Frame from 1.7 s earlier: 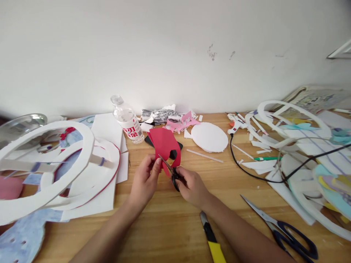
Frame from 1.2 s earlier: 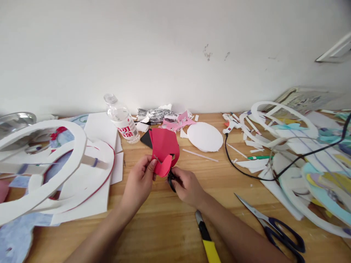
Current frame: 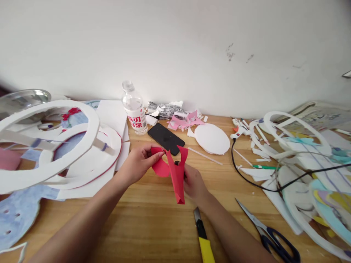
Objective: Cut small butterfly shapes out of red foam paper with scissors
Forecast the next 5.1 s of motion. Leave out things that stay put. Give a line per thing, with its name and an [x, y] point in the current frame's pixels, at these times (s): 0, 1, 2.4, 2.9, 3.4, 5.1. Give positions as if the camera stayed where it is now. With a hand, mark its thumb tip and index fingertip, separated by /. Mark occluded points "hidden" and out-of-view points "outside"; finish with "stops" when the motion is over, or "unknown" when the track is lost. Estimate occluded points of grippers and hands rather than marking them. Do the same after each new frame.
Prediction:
red foam paper sheet: [178, 175] [173, 182] [176, 188] [172, 188] [170, 183] [169, 188]
red foam butterfly cutout: [160, 164] [150, 161] [151, 158] [151, 157] [150, 154] [153, 162]
small black-handled scissors: [177, 164] [175, 165] [176, 168] [177, 170] [181, 171] hidden
left hand: [164, 153]/[165, 154] [161, 156]/[159, 161] [160, 159]/[161, 161] [162, 160]/[159, 166] [162, 155]/[164, 156] [159, 162]/[157, 171]
right hand: [177, 175]/[177, 177] [177, 176]/[177, 179] [175, 178]/[177, 180] [174, 179]/[175, 180] [173, 177]/[170, 167] unknown

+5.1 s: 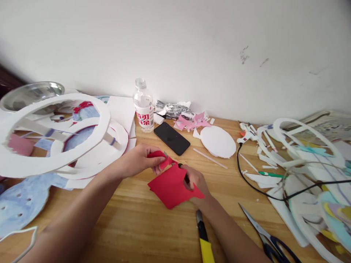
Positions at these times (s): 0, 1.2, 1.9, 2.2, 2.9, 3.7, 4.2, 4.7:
red foam paper sheet: [173, 186] [156, 250] stops
red foam butterfly cutout: [161, 159] [172, 175] [186, 165] [174, 158] [172, 154] [167, 155] stops
small black-handled scissors: hidden [185, 173] [193, 161] [191, 160] [202, 176] [198, 177] [195, 174] [196, 166]
left hand: [166, 160]/[163, 168] [169, 152]/[162, 169] [180, 174]/[180, 161] [171, 154]/[167, 158] [170, 168]/[191, 172] [172, 174]/[194, 189] [171, 179]/[192, 192] [172, 174]/[193, 193]

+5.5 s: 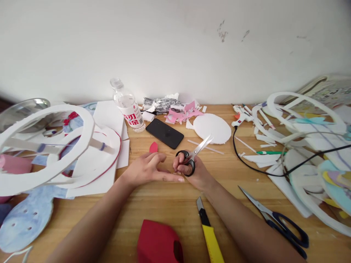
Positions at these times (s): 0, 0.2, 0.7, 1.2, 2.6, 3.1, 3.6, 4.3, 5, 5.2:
red foam butterfly cutout: [152, 151] [152, 151] [152, 151] [152, 151] [152, 151] [152, 151] [155, 156] [152, 156] [150, 160] [141, 154]
small black-handled scissors: [191, 157] [187, 161] [185, 163] [185, 162] [192, 147] [188, 147] [189, 147] [189, 152] [183, 156] [182, 154]
left hand: [163, 165]/[184, 178] [165, 167]/[184, 182] [170, 175]/[184, 173] [169, 172]/[187, 182] [157, 160]/[162, 148] [153, 156]/[149, 137] [148, 166]/[155, 145] [163, 173]/[162, 157] [144, 168]/[152, 157] [145, 167]/[150, 153]
right hand: [178, 168]/[180, 162] [176, 176]/[177, 168] [173, 177]/[175, 171] [172, 176]/[175, 170] [184, 153]/[184, 155] [181, 152]/[181, 153] [182, 152]/[180, 153] [181, 158]/[179, 149] [178, 160]/[178, 152] [181, 157]/[180, 148]

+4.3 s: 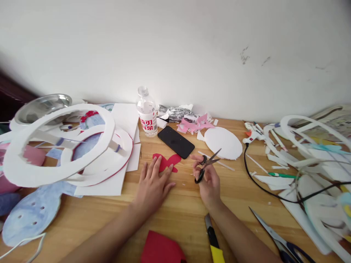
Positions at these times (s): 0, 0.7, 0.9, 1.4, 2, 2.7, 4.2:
red foam paper sheet: [162, 249] [162, 249] [162, 249] outside [156, 223] [177, 162] [185, 189]
red foam butterfly cutout: [167, 163] [164, 166] [156, 160] [154, 164] stops
small black-handled scissors: [206, 164] [198, 167] [196, 165] [219, 158] [219, 158] [216, 161] [215, 167]
left hand: [173, 181]/[173, 165] [155, 174]/[163, 164] [156, 172]/[162, 159] outside/[194, 245] [149, 233]/[144, 201] [166, 167]/[173, 161] [175, 203]/[184, 198]
right hand: [196, 169]/[194, 160] [192, 171]/[191, 162] [195, 168]/[193, 159] [215, 160]/[209, 158] [215, 160]/[208, 159] [207, 165]/[203, 160] [195, 163]/[186, 165]

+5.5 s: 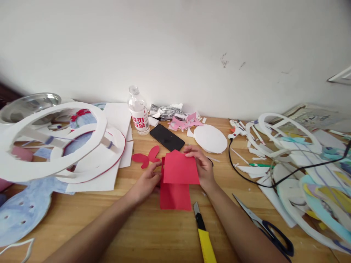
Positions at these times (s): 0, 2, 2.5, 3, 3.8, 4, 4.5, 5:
red foam paper sheet: [178, 179] [166, 174] [167, 170] [167, 175] [168, 175] [167, 171] [168, 176] [168, 176]
left hand: [164, 173]/[164, 163] [162, 165]/[164, 167] [164, 167]/[166, 168] [157, 167]/[164, 169] [158, 166]/[161, 162] [159, 166]/[162, 162] [156, 162]/[160, 168] [164, 168]/[164, 164]
right hand: [192, 157]/[187, 158] [177, 166]/[181, 175] [176, 167]/[182, 175] [181, 168]/[177, 170] [181, 168]/[171, 165] [177, 171]/[172, 158] [181, 167]/[170, 163] [174, 169]/[172, 169]

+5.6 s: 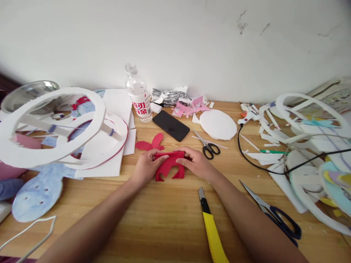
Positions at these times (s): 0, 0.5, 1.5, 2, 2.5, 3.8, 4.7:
red foam paper sheet: [170, 163] [171, 164] [189, 118] [153, 105] [171, 126] [105, 98] [120, 135]
small black-handled scissors: [207, 146] [207, 146] [207, 146] [207, 146] hidden [203, 149] [196, 158]
left hand: [169, 155]/[167, 154] [169, 157]/[167, 155] [159, 127]/[164, 118] [147, 115]/[157, 125] [166, 135]/[173, 133] [126, 107]/[130, 111] [137, 159]/[152, 164]
right hand: [177, 159]/[173, 152] [178, 158]/[173, 150] [217, 142]/[201, 129] [203, 144]/[201, 126] [180, 134]/[187, 138] [210, 149]/[212, 146] [187, 141]/[181, 123]

